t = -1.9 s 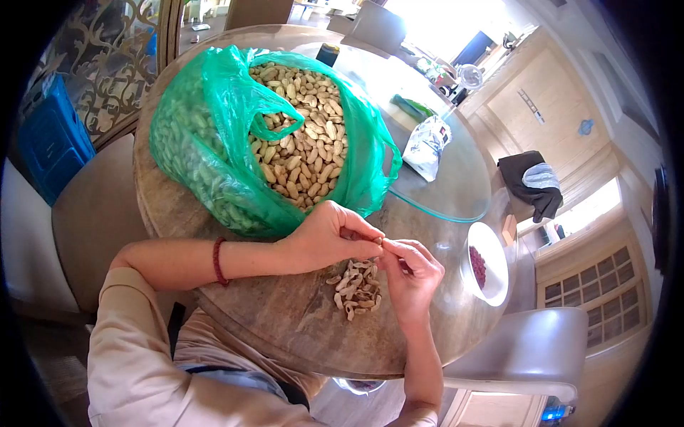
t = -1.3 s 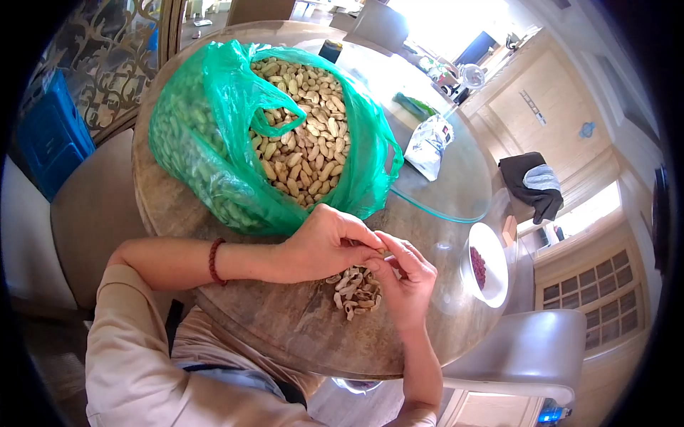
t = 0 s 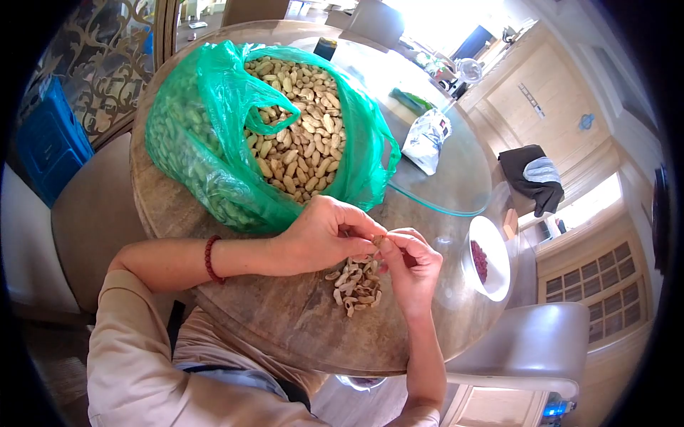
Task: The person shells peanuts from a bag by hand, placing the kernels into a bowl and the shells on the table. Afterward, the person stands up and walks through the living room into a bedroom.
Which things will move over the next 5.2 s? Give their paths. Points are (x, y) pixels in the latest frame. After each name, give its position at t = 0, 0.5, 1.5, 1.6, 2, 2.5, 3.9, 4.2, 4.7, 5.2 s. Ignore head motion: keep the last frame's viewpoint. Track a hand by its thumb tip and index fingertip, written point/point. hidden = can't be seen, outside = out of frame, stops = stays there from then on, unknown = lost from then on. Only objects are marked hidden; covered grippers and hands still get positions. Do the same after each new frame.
left hand: (373, 253)/(385, 238) (368, 250)/(375, 245) (370, 243)/(376, 237) (371, 242)/(377, 236) (370, 246)/(373, 240) (369, 237)/(374, 230) (369, 244)/(379, 238) (369, 236)/(377, 228) (369, 264)/(377, 252) (370, 268)/(375, 258)
right hand: (383, 242)/(381, 236) (375, 245)/(370, 243) (382, 238)/(377, 234) (381, 241)/(378, 237) (376, 245)/(374, 238) (380, 238)/(373, 234) (383, 235)/(372, 221) (381, 240)/(375, 222) (397, 246)/(389, 240) (465, 216)/(433, 203)

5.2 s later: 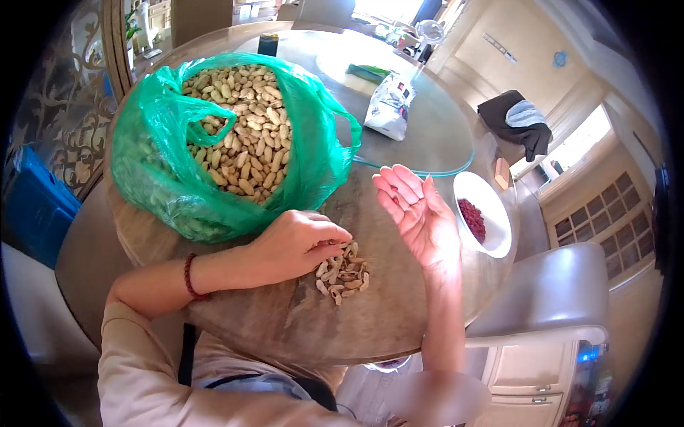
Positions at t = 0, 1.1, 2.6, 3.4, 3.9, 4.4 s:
left hand: (342, 253)/(345, 241) (252, 145)/(260, 139) (270, 172)/(267, 168) (333, 228)/(340, 210) (333, 227)/(339, 219) (334, 226)/(337, 223)
right hand: (435, 175)/(397, 169) (498, 180)/(482, 171) (428, 178)/(424, 183) (342, 229)/(343, 210) (334, 237)/(345, 212) (332, 238)/(341, 211)

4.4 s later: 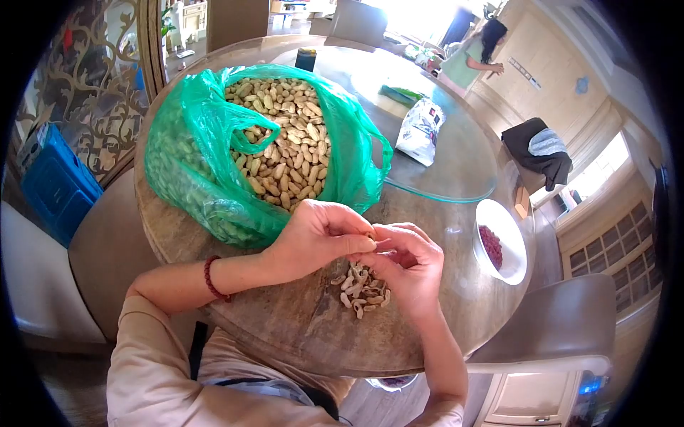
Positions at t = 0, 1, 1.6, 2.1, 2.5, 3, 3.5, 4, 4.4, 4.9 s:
left hand: (368, 242)/(371, 239) (364, 228)/(372, 227) (367, 231)/(373, 227) (364, 238)/(365, 239) (363, 240)/(365, 237) (367, 250)/(365, 245) (364, 278)/(359, 276) (363, 285)/(366, 277) (309, 169)/(310, 164) (294, 207)/(292, 199)
right hand: (364, 254)/(375, 229) (379, 241)/(372, 236) (370, 241)/(365, 231) (371, 247)/(368, 236) (368, 248)/(365, 237) (371, 251)/(368, 243) (508, 231)/(503, 214) (506, 226)/(508, 217) (460, 211)/(460, 199) (432, 224)/(427, 210)

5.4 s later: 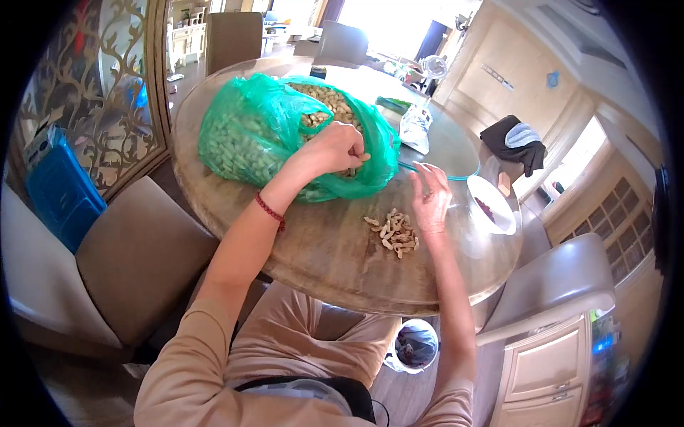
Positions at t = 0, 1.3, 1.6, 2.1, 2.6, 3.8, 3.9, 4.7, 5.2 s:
peanut in shell: (363, 157) (409, 187) stops
left hand: (363, 160)/(356, 156) (400, 189)/(405, 184) (400, 189)/(403, 185) (406, 189)/(409, 182) (403, 191)/(405, 186) (402, 190)/(398, 185) (403, 188)/(399, 184) (402, 186)/(405, 180) (402, 181)/(404, 179)
right hand: (420, 175)/(418, 167) (398, 193)/(406, 171) (395, 197)/(400, 177) (405, 192)/(407, 173) (404, 190)/(398, 185) (410, 184)/(405, 176) (410, 186)/(405, 175) (406, 188)/(402, 180) (407, 187)/(405, 181)

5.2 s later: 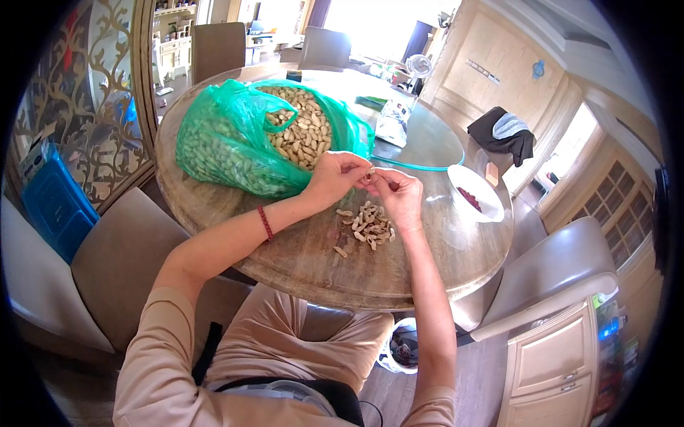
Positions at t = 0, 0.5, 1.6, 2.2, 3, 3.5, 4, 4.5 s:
left hand: (368, 169)/(371, 168) (365, 170)/(367, 170) (365, 171)/(365, 174) (376, 201)/(374, 197) (313, 151)/(308, 148) (314, 142)/(312, 139) (367, 163)/(372, 159) (370, 167)/(375, 162)
right hand: (375, 176)/(372, 170) (376, 177)/(371, 176) (367, 186)/(368, 178) (395, 167)/(396, 171) (365, 192)/(374, 196) (364, 193)/(375, 196) (382, 174)/(385, 170) (375, 177)/(381, 167)

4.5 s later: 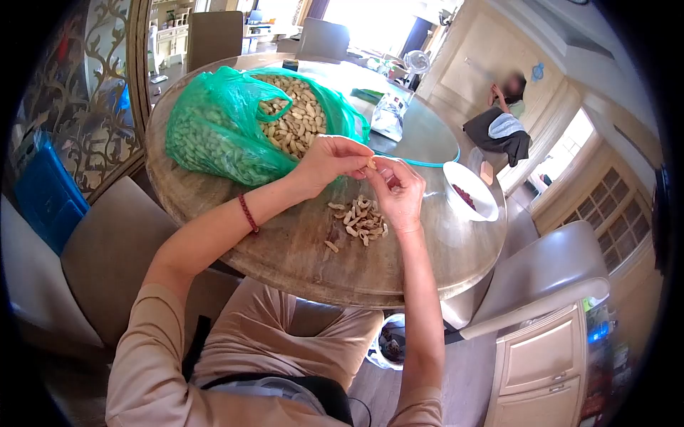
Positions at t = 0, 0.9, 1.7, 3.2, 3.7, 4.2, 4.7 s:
left hand: (365, 161)/(371, 155) (367, 174)/(370, 162) (366, 177)/(373, 166) (368, 174)/(373, 169) (357, 182)/(370, 174) (361, 167)/(364, 160) (362, 163)/(364, 158)
right hand: (370, 171)/(376, 161) (370, 169)/(373, 166) (371, 168)/(368, 170) (373, 168)/(367, 171) (371, 170)/(362, 168) (366, 177)/(359, 170) (379, 175)/(368, 165)

